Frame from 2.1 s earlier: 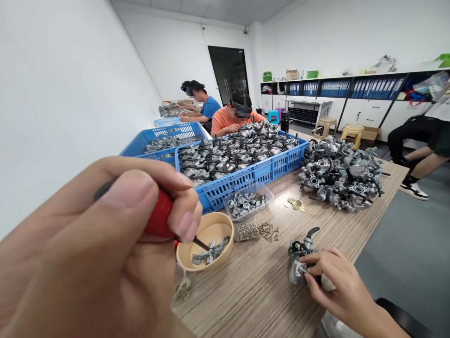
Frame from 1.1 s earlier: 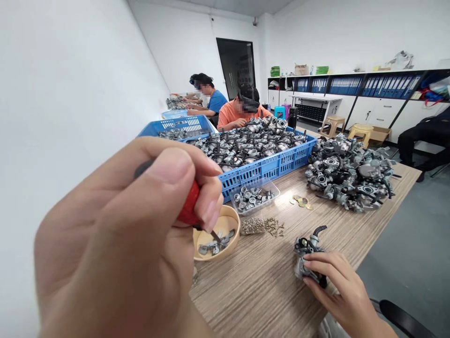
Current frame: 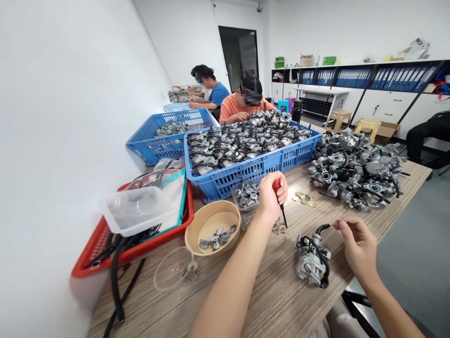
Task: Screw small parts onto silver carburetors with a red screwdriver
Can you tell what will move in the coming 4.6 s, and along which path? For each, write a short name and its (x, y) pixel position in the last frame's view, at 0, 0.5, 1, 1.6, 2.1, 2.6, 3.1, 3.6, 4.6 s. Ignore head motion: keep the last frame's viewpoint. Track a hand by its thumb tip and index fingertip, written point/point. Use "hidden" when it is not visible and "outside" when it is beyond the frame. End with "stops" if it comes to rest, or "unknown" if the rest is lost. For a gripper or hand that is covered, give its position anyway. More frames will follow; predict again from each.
red screwdriver with black cap: (278, 195) (278, 196) (279, 193) (297, 210) (304, 217) stops
left hand: (284, 173)/(280, 186) (286, 174)/(282, 187) (288, 167)/(282, 185) (314, 184)/(290, 224) (328, 193)/(296, 232) (326, 192)/(293, 231) (323, 195)/(297, 231) (318, 193)/(298, 229) (319, 192)/(297, 227)
right hand: (339, 221)/(337, 223) (340, 221)/(338, 224) (341, 225)/(337, 226) (303, 279)/(308, 253) (301, 271)/(300, 253) stops

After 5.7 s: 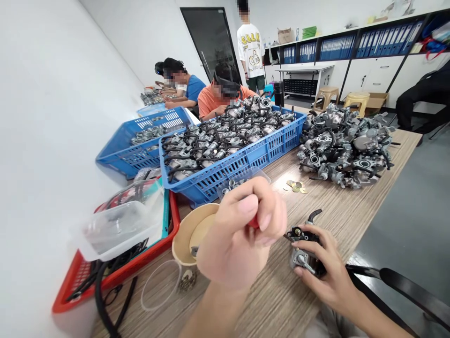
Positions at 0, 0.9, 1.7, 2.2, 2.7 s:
red screwdriver with black cap: (255, 222) (275, 231) (318, 243) (320, 238) (318, 236)
silver carburetor with black hose: (307, 252) (308, 253) (310, 258) stops
left hand: (278, 191)/(258, 236) (298, 204)/(275, 245) (367, 269)/(329, 247) (348, 225)/(344, 249) (331, 232)/(339, 236)

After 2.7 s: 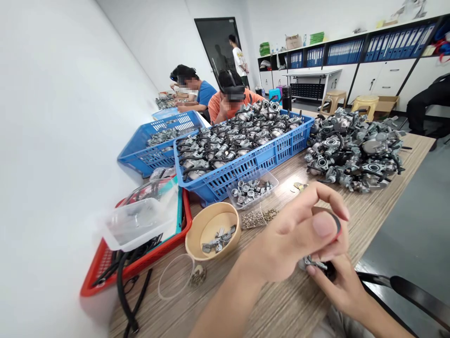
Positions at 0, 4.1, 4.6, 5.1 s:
red screwdriver with black cap: (330, 228) (320, 229) (319, 234) hidden
left hand: (344, 223)/(349, 231) (316, 196)/(335, 238) (370, 236)/(349, 239) unknown

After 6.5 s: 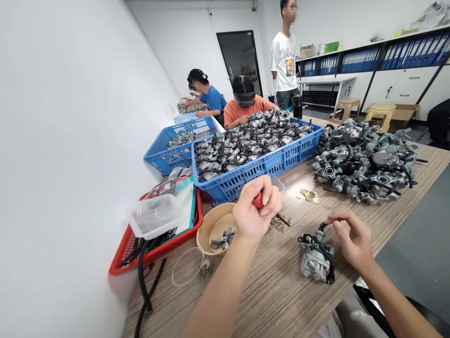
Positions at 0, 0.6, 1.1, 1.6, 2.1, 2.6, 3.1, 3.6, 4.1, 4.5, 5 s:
red screwdriver with black cap: (261, 202) (260, 229) (235, 277) (247, 299) (265, 283) (271, 283) (282, 292) (287, 295) (311, 277) (335, 271) (331, 271)
silver carburetor with black hose: (317, 257) (320, 260) (318, 260) (317, 259) (317, 257) (317, 258) (318, 258) (318, 258) (328, 263) hidden hidden
left hand: (266, 176)/(262, 206) (272, 194)/(258, 234) (241, 238)/(235, 281) (270, 267)/(249, 302) (277, 246)/(266, 289) (283, 247)/(269, 288) (300, 262)/(280, 300) (308, 256)/(282, 300) (343, 293)/(313, 259) (335, 272)/(365, 282) (321, 267)/(352, 287)
right hand: (334, 219)/(329, 218) (322, 266)/(321, 261) (320, 269)/(315, 259) (319, 272)/(314, 259) (320, 272)/(315, 258) (320, 272)/(314, 258) (320, 272)/(314, 258) (319, 273)/(315, 259) (318, 273)/(314, 260) (318, 273)/(317, 266) (318, 273)/(315, 259)

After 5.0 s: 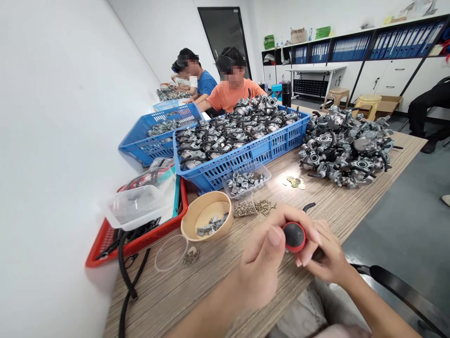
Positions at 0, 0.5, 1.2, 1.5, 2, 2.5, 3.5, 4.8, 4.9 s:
red screwdriver with black cap: (294, 237) (284, 243) (288, 247) (290, 254) (287, 260) (296, 245) (294, 238) (287, 242) (289, 238)
left hand: (281, 231)/(314, 251) (285, 248)/(301, 246) (283, 233)/(309, 260) (272, 223)/(314, 271) (288, 248)/(295, 266) (308, 264)/(310, 255) (275, 230)/(311, 242) (283, 239)/(306, 235) (311, 256)/(306, 238)

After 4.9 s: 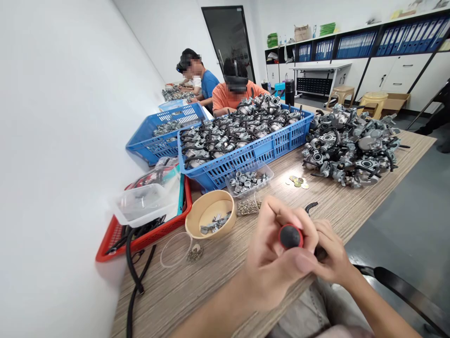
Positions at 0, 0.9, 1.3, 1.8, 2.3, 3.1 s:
red screwdriver with black cap: (291, 238) (306, 240) (236, 247) (242, 219) (242, 219) (288, 215)
left hand: (312, 257)/(308, 239) (303, 232)/(325, 258) (232, 215)/(245, 262) (234, 186)/(246, 231) (229, 188)/(245, 232) (280, 221)/(307, 211)

